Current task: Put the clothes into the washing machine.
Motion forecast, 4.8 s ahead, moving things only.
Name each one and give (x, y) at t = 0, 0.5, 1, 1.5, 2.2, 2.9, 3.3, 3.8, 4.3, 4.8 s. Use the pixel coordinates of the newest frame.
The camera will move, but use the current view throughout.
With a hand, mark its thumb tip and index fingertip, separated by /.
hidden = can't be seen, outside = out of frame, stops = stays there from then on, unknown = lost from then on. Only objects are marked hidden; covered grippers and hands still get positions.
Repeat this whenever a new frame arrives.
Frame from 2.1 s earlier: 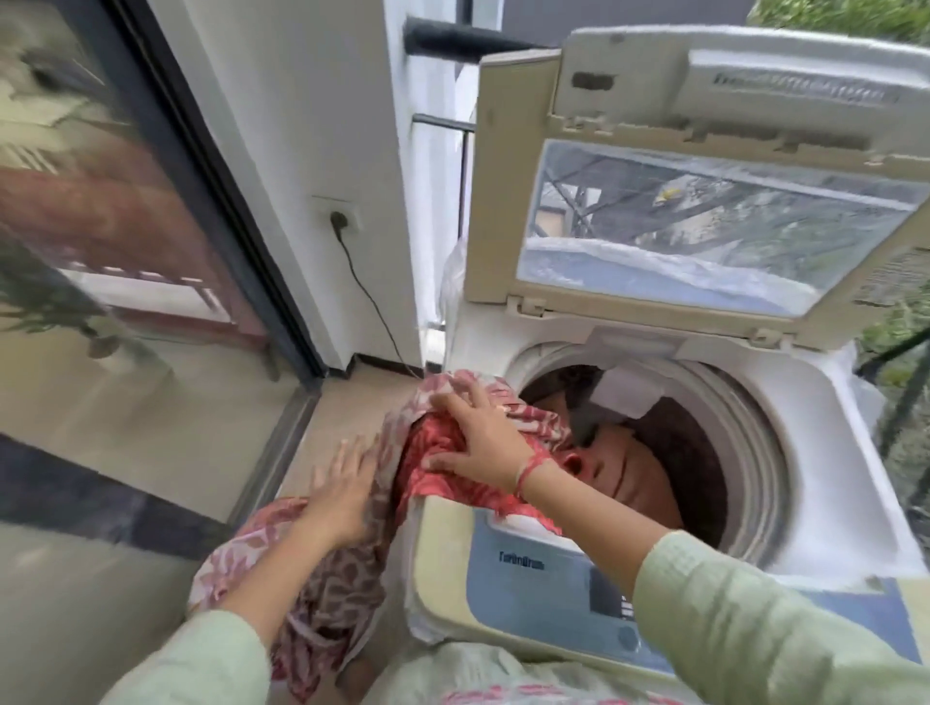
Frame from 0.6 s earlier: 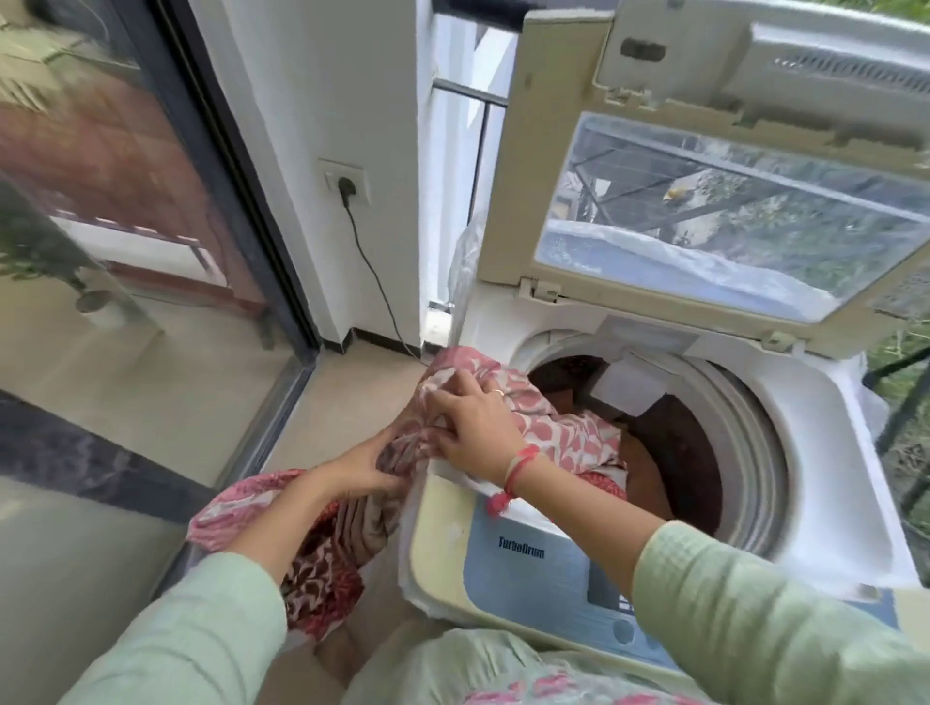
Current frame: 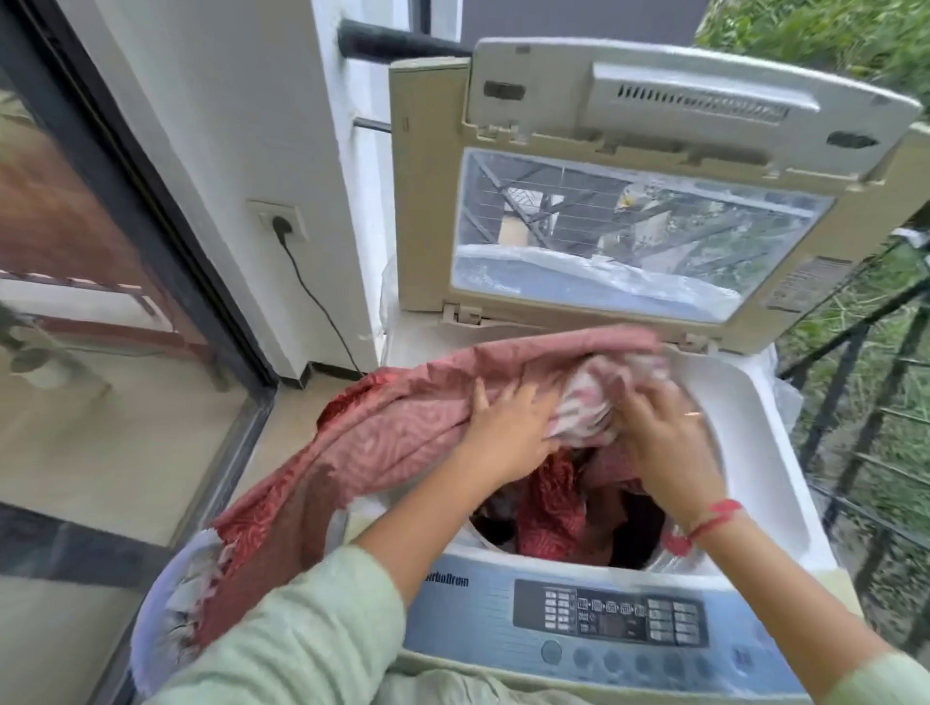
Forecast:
red and white patterned sheet: (436, 422) (381, 468) (440, 417) (486, 463) (461, 468) (551, 489) (535, 500) (553, 500) (477, 506) (477, 506)
left hand: (544, 453)/(548, 409) (320, 535)/(304, 429) (445, 426)/(473, 380) (517, 438)/(507, 396) (338, 461)/(347, 410) (525, 520)/(507, 504) (518, 494)/(509, 430) (543, 438)/(517, 398) outside outside/(58, 700)
right hand: (621, 453)/(608, 413) (336, 476)/(345, 412) (595, 409)/(596, 391) (552, 441)/(543, 424) (407, 415)/(400, 399) (640, 508)/(652, 512) (591, 508)/(576, 467) (591, 436)/(591, 410) (158, 641)/(162, 552) (178, 653)/(184, 618)

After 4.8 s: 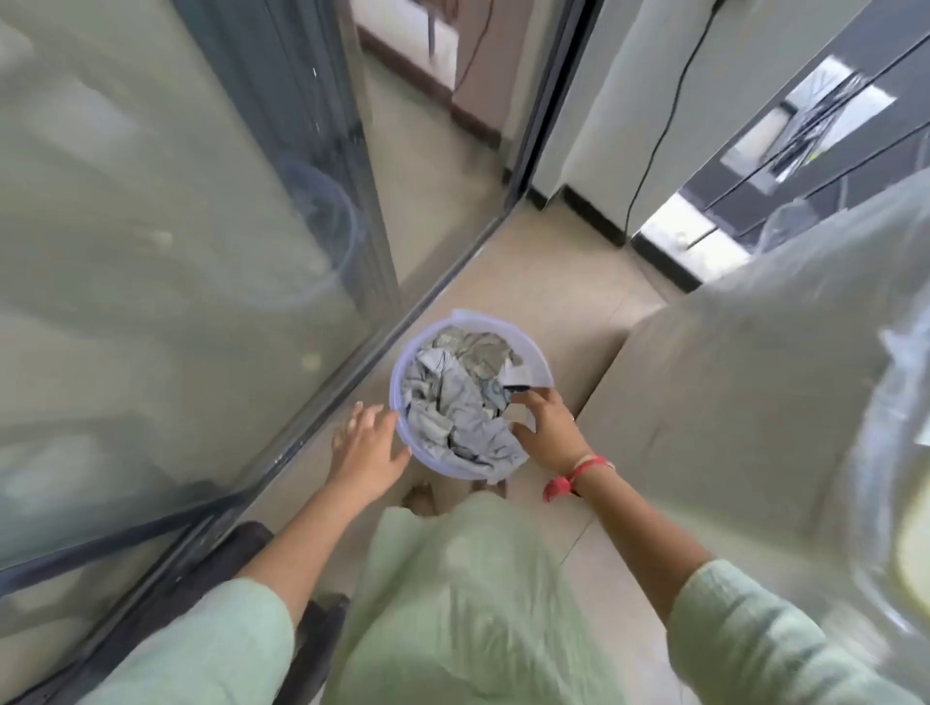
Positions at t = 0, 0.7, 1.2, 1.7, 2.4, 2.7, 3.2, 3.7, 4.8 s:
light grey trousers: (458, 414) (465, 412) (488, 421) (499, 332) (374, 519) (413, 415) hidden outside outside
left hand: (410, 439)/(398, 405) (420, 447)/(407, 401) (407, 420)/(409, 387) (432, 200)/(470, 113) unknown
right hand: (510, 429)/(510, 400) (505, 426)/(506, 424) (548, 428)/(564, 437) (519, 435)/(569, 367) (532, 330)/(569, 115) (703, 265)/(721, 243) unknown

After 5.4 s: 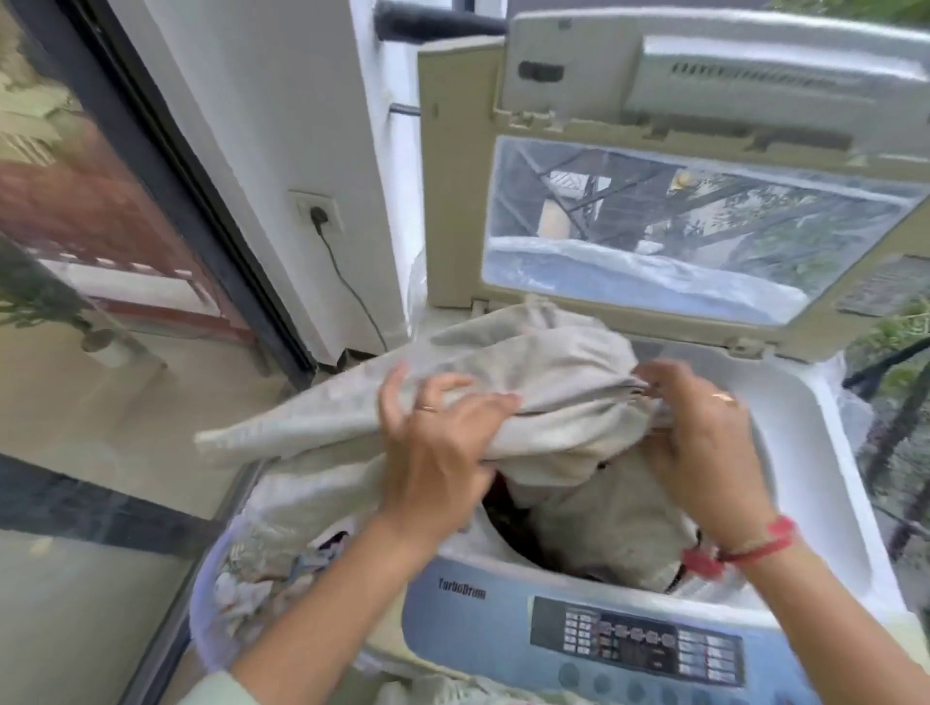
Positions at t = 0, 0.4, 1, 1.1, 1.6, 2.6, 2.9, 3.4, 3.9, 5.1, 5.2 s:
light grey trousers: (516, 414) (527, 457) (554, 477) (577, 486) stops
beige towel: (307, 608) (307, 608) (307, 608) (307, 608) (307, 608) (307, 608) (307, 608) (307, 608) (290, 615) (329, 583) (326, 580)
left hand: (483, 444)/(525, 390) (487, 481)/(494, 396) (505, 447)/(528, 437) (523, 448)/(532, 440) (516, 546)/(518, 463) (89, 687)/(80, 670) outside (223, 650)/(220, 616) (230, 652)/(225, 615) (279, 586)/(288, 576) (263, 595)/(273, 586)
right hand: (665, 434)/(645, 365) (591, 499)/(569, 439) (603, 479)/(574, 448) (645, 511)/(626, 474) (622, 535)/(608, 459) (122, 625)/(130, 586) (201, 613)/(200, 601) (303, 616)/(296, 582) (321, 603)/(314, 607) (324, 635)/(305, 626) (326, 623)/(309, 616)

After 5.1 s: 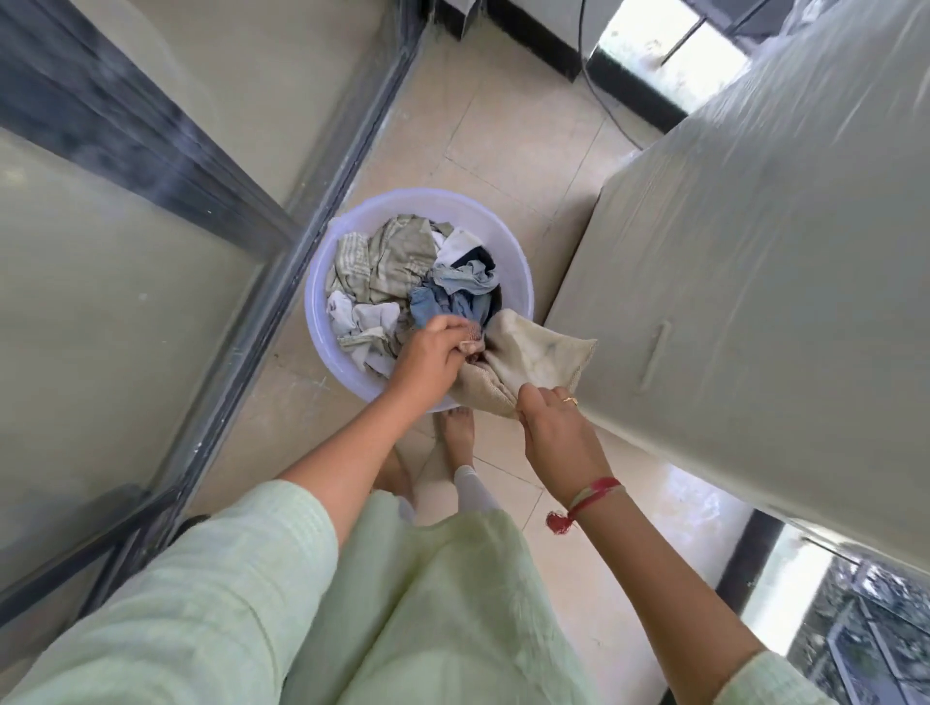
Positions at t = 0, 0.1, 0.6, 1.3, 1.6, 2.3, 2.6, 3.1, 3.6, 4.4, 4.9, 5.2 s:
beige towel: (526, 360) (527, 356) (539, 402) hidden hidden hidden hidden outside outside outside stops
brown checked cloth: (472, 350) (467, 351) (482, 425) hidden hidden hidden hidden outside hidden hidden hidden outside
left hand: (461, 347)/(469, 336) (452, 357)/(460, 348) (438, 386)/(433, 358) unknown
right hand: (543, 430)/(528, 417) (555, 419)/(535, 406) (651, 440)/(632, 434) unknown

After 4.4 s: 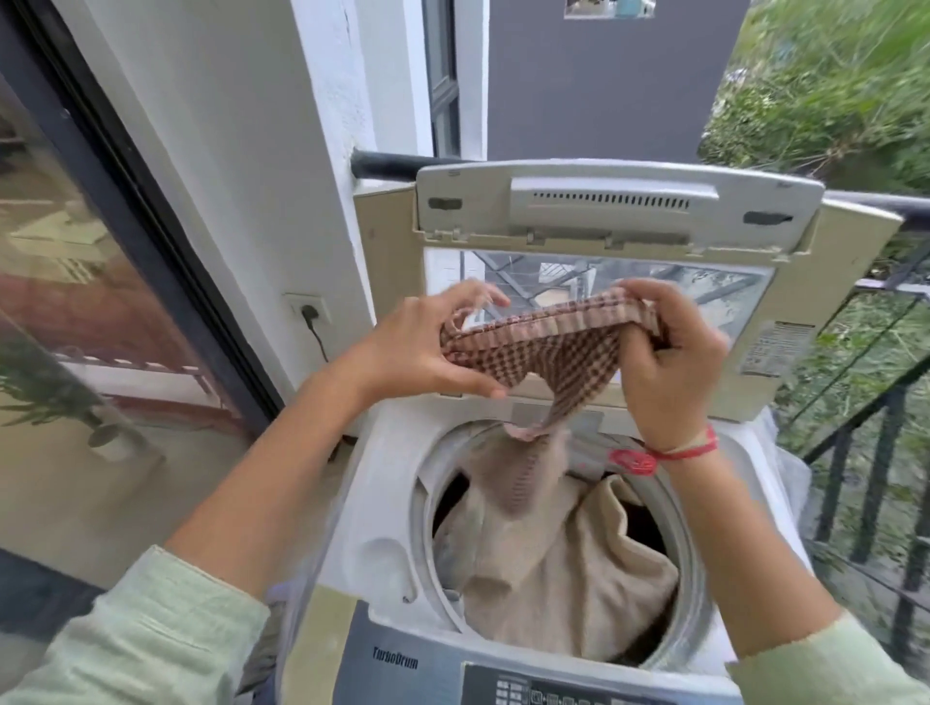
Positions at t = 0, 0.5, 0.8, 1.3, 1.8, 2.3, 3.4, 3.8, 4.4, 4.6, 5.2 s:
brown checked cloth: (545, 363) (559, 437) (549, 424) (534, 545) (528, 569) (533, 548) stops
blue denim shirt: (278, 692) (278, 692) (278, 692) (278, 692) (278, 692) (278, 692) (272, 690) (291, 684) (219, 683) (162, 649) (44, 619)
left hand: (506, 382)/(498, 327) (491, 380)/(489, 349) (465, 347)/(475, 340) (454, 575)/(470, 565) (488, 538)/(497, 499) (270, 523)/(254, 486) outside outside outside/(172, 683) outside/(153, 627) outside/(3, 514)
right hand: (638, 318)/(620, 292) (596, 374)/(596, 387) (676, 337)/(665, 342) (585, 588)/(578, 564) (571, 597)/(572, 567) (360, 539)/(362, 490) outside/(278, 695) outside/(295, 687) outside/(238, 684) (157, 671)/(160, 623) (89, 537)/(120, 568)

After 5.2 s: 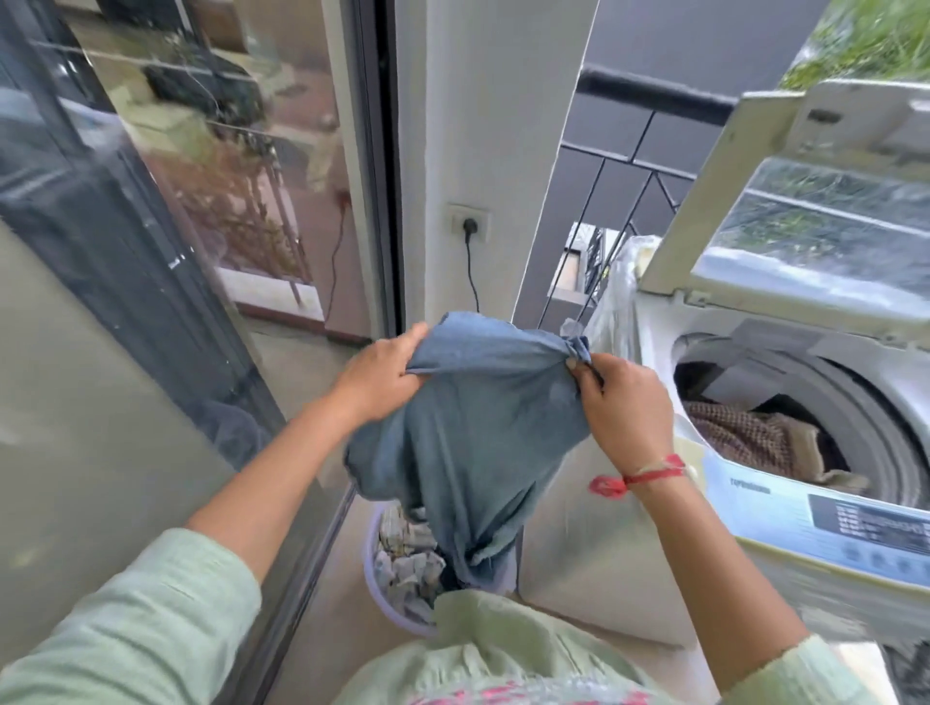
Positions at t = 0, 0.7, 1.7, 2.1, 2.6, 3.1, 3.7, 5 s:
blue denim shirt: (472, 429) (409, 432) (386, 558) (398, 548) (373, 476) (497, 358) (897, 300) outside
left hand: (429, 368)/(430, 341) (369, 401)/(344, 376) (379, 586)/(379, 557) (381, 595)/(379, 562) (317, 486)/(288, 469) (391, 270)/(362, 264) (808, 149)/(765, 143) (857, 283)/(746, 288)
right hand: (578, 355)/(587, 385) (507, 362)/(505, 377) (462, 581)/(460, 571) (442, 550)/(443, 546) (449, 434)/(446, 434) (683, 191)/(679, 213) outside outside

